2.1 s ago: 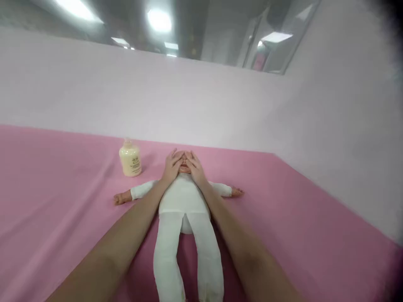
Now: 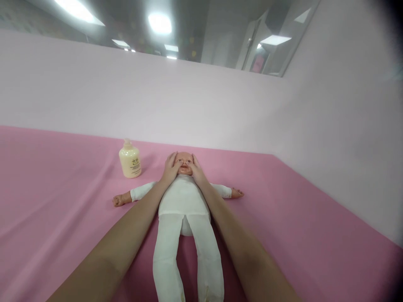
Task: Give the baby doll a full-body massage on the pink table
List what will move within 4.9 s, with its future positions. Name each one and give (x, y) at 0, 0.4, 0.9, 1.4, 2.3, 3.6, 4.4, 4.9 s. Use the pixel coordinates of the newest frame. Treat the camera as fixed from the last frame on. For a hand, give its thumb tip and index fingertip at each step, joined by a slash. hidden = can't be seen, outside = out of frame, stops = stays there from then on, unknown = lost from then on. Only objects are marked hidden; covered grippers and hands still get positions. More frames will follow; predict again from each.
right hand: (187, 161)/(192, 152) (188, 162)/(186, 152) (187, 161)/(183, 159) (188, 161)/(186, 152) (187, 160)/(186, 152) (187, 160)/(192, 152) (187, 160)/(190, 150) (187, 160)/(194, 154)

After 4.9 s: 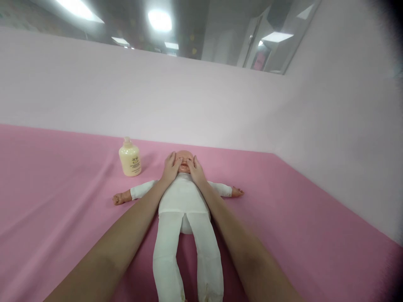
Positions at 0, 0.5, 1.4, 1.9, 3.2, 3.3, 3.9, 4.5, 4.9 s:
right hand: (187, 159)/(194, 153) (188, 159)/(187, 150) (188, 159)/(182, 155) (188, 160)/(188, 150) (187, 159)/(187, 150) (186, 159)/(188, 149) (188, 159)/(195, 153) (188, 159)/(185, 151) (187, 159)/(183, 152)

